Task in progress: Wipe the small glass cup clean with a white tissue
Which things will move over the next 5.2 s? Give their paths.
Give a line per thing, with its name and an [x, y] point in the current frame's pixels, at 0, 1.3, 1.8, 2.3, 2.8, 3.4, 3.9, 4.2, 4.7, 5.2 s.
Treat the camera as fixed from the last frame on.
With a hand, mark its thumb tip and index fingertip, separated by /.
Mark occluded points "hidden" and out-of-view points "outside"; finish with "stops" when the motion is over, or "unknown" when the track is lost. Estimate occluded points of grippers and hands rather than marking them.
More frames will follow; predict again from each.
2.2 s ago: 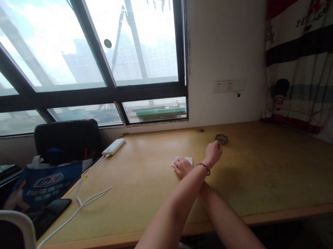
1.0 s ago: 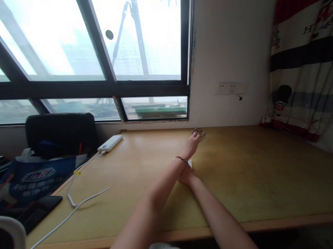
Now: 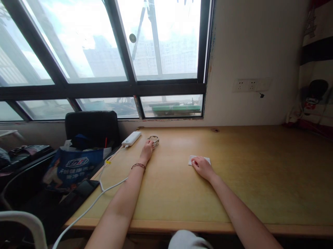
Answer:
white tissue: [199, 160] [199, 160] [199, 161] [172, 162] [144, 166] [141, 167] stops
left hand: [154, 146]/[155, 144] [156, 145]/[154, 138] [209, 182]/[211, 169] [181, 176]/[182, 169] [151, 175]/[154, 169] [162, 163]/[165, 159] unknown
right hand: [193, 162]/[192, 163] [194, 162]/[192, 163] [212, 153]/[209, 153] [213, 153]/[210, 153] [212, 153]/[209, 154] [205, 152]/[201, 154] [195, 153]/[190, 158] [194, 153]/[188, 161] [194, 154]/[187, 159] [194, 154]/[188, 158]

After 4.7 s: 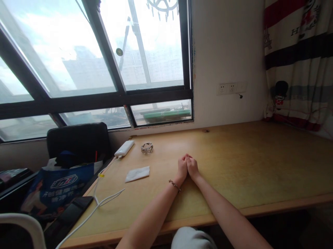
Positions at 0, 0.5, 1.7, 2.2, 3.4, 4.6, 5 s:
white tissue: [138, 174] [138, 174] [138, 174] [138, 174] [138, 174] [169, 155] [194, 159]
left hand: [190, 156]/[192, 160] [189, 156]/[192, 160] [190, 156]/[191, 161] [190, 155]/[191, 161] [190, 156]/[191, 163] [183, 158]/[182, 155] [189, 161]/[191, 156]
right hand: [187, 155]/[182, 160] [188, 155]/[182, 159] [188, 154]/[182, 159] [188, 154]/[183, 159] [189, 154]/[184, 161] [190, 154]/[187, 163] [199, 152]/[193, 159]

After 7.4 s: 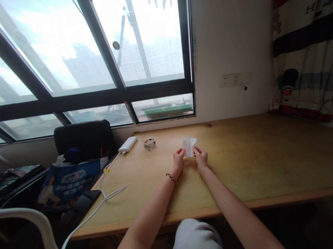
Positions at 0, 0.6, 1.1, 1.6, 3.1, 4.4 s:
small glass cup: [150, 144] [150, 144] [150, 144] [150, 144] [150, 143] [190, 147]
white tissue: [189, 147] [190, 149] [191, 148] [190, 150] [188, 154] [194, 146]
left hand: [185, 150]/[187, 152] [188, 150]/[182, 145] [188, 150]/[178, 142] [184, 148]/[178, 144] [154, 148]/[150, 143] [192, 157]/[191, 151]
right hand: [194, 148]/[193, 147] [198, 149]/[196, 149] [195, 149]/[196, 147] [197, 148]/[195, 151] [195, 150]/[195, 154] [195, 146]/[193, 145]

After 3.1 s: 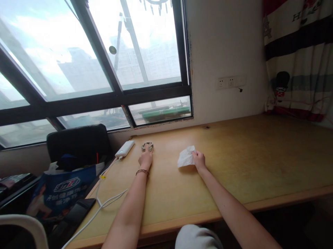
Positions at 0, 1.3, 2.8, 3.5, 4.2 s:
small glass cup: [148, 147] [188, 150] [189, 151] [188, 153] [187, 154]
white tissue: [186, 157] [192, 149] [192, 152] [190, 156] [189, 160]
left hand: [152, 152]/[147, 148] [190, 160]/[189, 154] [190, 159]/[185, 152] [188, 158]/[186, 155] [182, 153]/[186, 153]
right hand: [193, 152]/[193, 157] [193, 149]/[191, 148] [191, 152]/[189, 153] [192, 152]/[192, 153] [190, 153]/[189, 153]

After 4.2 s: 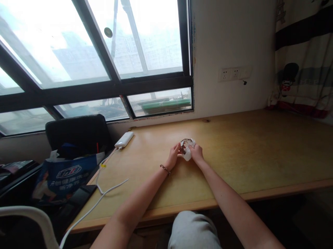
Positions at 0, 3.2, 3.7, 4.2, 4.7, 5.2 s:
left hand: [181, 144]/[186, 145] [180, 144]/[187, 143] [179, 143]/[187, 145] [187, 150]/[189, 146] [178, 143]/[187, 145] unknown

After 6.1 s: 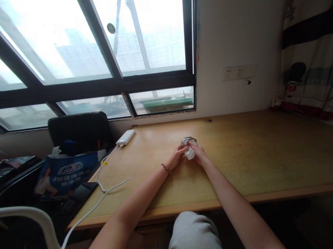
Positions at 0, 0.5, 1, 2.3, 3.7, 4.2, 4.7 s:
small glass cup: [189, 144] [196, 139] hidden [199, 143] [190, 147] [191, 147] hidden
white tissue: [190, 153] [192, 148] [187, 148] [177, 140] [181, 144] [183, 142] [185, 145]
left hand: [188, 147]/[191, 143] [189, 147]/[192, 144] [193, 150]/[195, 148] [173, 141]/[175, 144] [188, 149]/[187, 154] [190, 150]/[189, 148] [196, 155]/[193, 153]
right hand: [189, 145]/[188, 145] [194, 144]/[197, 143] unknown

